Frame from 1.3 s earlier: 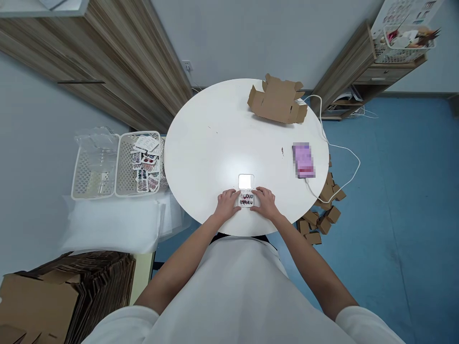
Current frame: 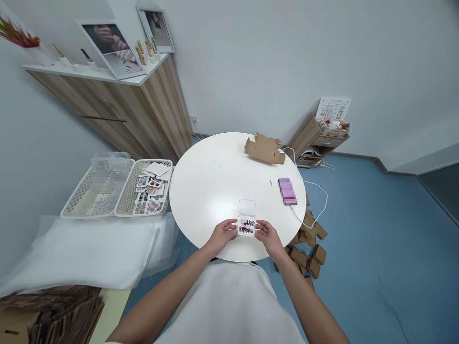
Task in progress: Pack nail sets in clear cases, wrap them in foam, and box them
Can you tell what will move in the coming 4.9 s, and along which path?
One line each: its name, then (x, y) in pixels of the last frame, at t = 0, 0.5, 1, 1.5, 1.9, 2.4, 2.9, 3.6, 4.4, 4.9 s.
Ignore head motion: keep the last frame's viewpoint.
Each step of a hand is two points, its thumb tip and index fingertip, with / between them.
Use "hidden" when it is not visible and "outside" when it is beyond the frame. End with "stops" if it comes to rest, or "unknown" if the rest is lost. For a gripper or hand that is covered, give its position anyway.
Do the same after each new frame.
clear plastic case with nail set: (247, 225) (251, 228) (253, 224) (253, 224) (255, 224) (249, 227) (215, 218) (184, 199) (182, 188) (182, 188)
left hand: (238, 231)/(237, 223) (242, 234)/(242, 226) (244, 229)/(243, 222) (243, 226)/(244, 222) (250, 231)/(248, 228) (243, 232)/(242, 230) (209, 227)/(207, 218) (184, 209)/(177, 199) (183, 204)/(175, 191) (182, 207)/(174, 193)
right hand: (255, 234)/(256, 222) (263, 214)/(257, 212) (266, 219)/(260, 214) (262, 228)/(260, 219) (265, 229)/(263, 221) (258, 230)/(258, 224) (222, 221)/(224, 217) (188, 205)/(193, 197) (184, 196)/(191, 189) (186, 199)/(194, 191)

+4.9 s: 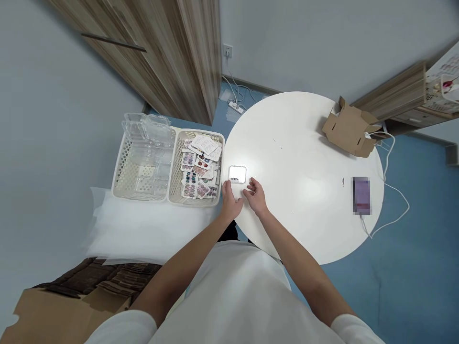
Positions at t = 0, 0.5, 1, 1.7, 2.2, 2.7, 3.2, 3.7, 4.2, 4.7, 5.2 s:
white foam sheet: (147, 229) (147, 229) (147, 229) (151, 226) (150, 227) (150, 228) (227, 215) (290, 207) (287, 197) stops
left hand: (240, 199)/(230, 180) (243, 222)/(242, 210) (208, 258)/(202, 248) (196, 253)/(183, 238) (196, 256)/(187, 241) (188, 256)/(174, 246) (226, 238)/(204, 227) (281, 224)/(280, 211) (286, 229)/(281, 215) (293, 231)/(289, 215) (292, 231)/(289, 215)
right hand: (245, 190)/(251, 178) (261, 211)/(261, 197) (218, 246)/(213, 235) (202, 222)/(203, 209) (195, 233)/(192, 230) (186, 238)/(170, 233) (267, 232)/(253, 225) (326, 229)/(323, 216) (310, 233)/(309, 219) (313, 225)/(312, 212) (315, 224)/(316, 212)

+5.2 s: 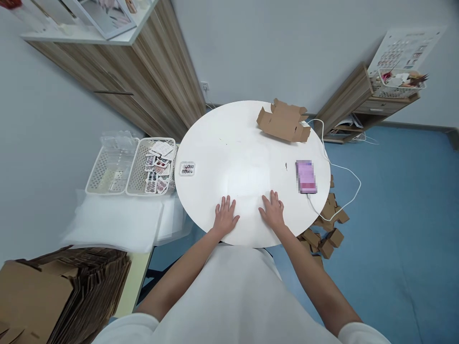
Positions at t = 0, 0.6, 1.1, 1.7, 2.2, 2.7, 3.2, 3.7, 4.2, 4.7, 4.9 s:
clear plastic case with nail set: (187, 168) (187, 168) (183, 167) (217, 179) (251, 203) (249, 219) (249, 219) (249, 219) (249, 219) hidden hidden
white foam sheet: (248, 189) (246, 186) (246, 186) (246, 186) (246, 186) (246, 186) (248, 187) (256, 195) (253, 195) (255, 198) (251, 201)
left hand: (238, 215)/(236, 201) (188, 186)/(178, 173) (187, 186)/(180, 174) (212, 195)/(213, 181) (240, 215)/(244, 204) (238, 223)/(241, 212) (238, 241)/(240, 218) (225, 231)/(235, 226) (233, 208)/(230, 195) (242, 230)/(252, 214) (238, 231)/(246, 220)
right hand: (262, 208)/(263, 197) (210, 189)/(209, 179) (191, 183)/(193, 168) (232, 199)/(226, 184) (262, 219)/(255, 205) (258, 227)/(256, 215) (255, 221)/(254, 223) (255, 245)/(258, 234) (266, 224)/(268, 215) (252, 230)/(252, 221) (248, 234)/(248, 226)

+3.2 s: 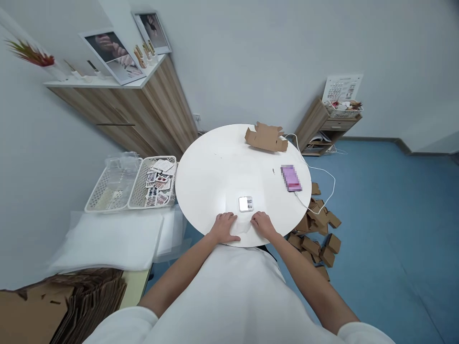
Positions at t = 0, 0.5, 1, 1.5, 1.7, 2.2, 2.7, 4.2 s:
white foam sheet: (242, 196) (250, 202) (248, 203) (250, 205) (247, 208) (241, 207) (242, 209) (240, 212)
left hand: (239, 239)/(238, 219) (226, 232)/(235, 227) (231, 211)/(228, 200) (242, 230)/(249, 214) (238, 231)/(244, 219) (237, 223)/(236, 226) (223, 217)/(224, 218) (220, 215)/(220, 213)
right hand: (252, 219)/(252, 222) (254, 241)/(256, 231) (263, 222)/(263, 214) (250, 229)/(250, 221) (247, 232)/(247, 225) (245, 224)/(245, 224) (254, 214)/(253, 211) (254, 209)/(255, 206)

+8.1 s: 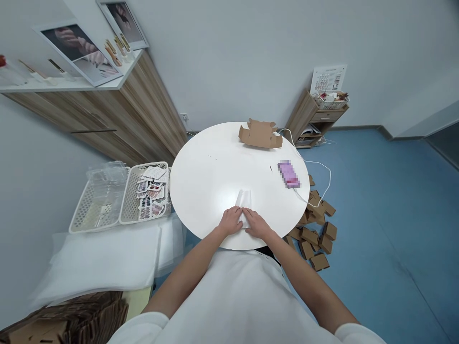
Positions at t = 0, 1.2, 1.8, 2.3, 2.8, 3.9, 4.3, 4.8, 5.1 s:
white foam sheet: (244, 207) (244, 213) (244, 212) (244, 214) (236, 210) (189, 188) stops
left hand: (240, 223)/(244, 211) (237, 216)/(237, 210) (239, 219)/(236, 214) (235, 219)/(230, 218) (232, 215)/(229, 206) (189, 201)/(182, 190) (189, 199)/(179, 189) (185, 236)/(178, 228) (171, 269)/(168, 262)
right hand: (247, 232)/(241, 210) (251, 216)/(250, 211) (253, 214)/(250, 212) (258, 216)/(255, 209) (244, 214)/(242, 208) (192, 196)/(195, 186) (191, 196)/(198, 184) (209, 221)/(210, 211) (199, 242)/(196, 239)

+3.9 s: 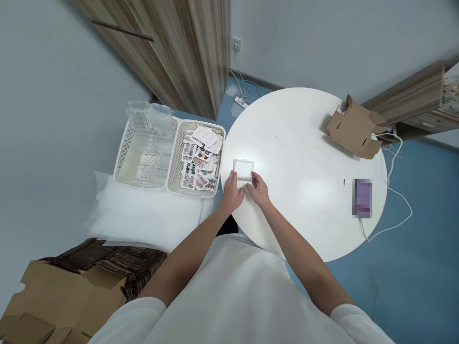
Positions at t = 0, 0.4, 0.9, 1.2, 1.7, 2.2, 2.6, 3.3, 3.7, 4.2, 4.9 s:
flat cardboard box blank: (61, 304) (61, 304) (61, 304) (61, 304) (61, 304) (84, 299) (76, 300) (68, 310) (60, 320) (81, 311) (264, 242)
left hand: (242, 188)/(238, 172) (243, 187)/(235, 171) (238, 234)/(230, 219) (223, 265)/(217, 252) (138, 336)/(125, 326) outside/(106, 335) outside/(96, 341) outside outside outside (222, 275)/(219, 260)
right hand: (248, 185)/(251, 172) (249, 187)/(257, 171) (267, 228)/(267, 213) (253, 246)/(247, 238) (174, 295)/(167, 280) (118, 292)/(108, 277) (85, 295)/(96, 284) (110, 333)/(121, 318) (64, 340)/(87, 322) outside/(104, 317) (319, 271)/(305, 262)

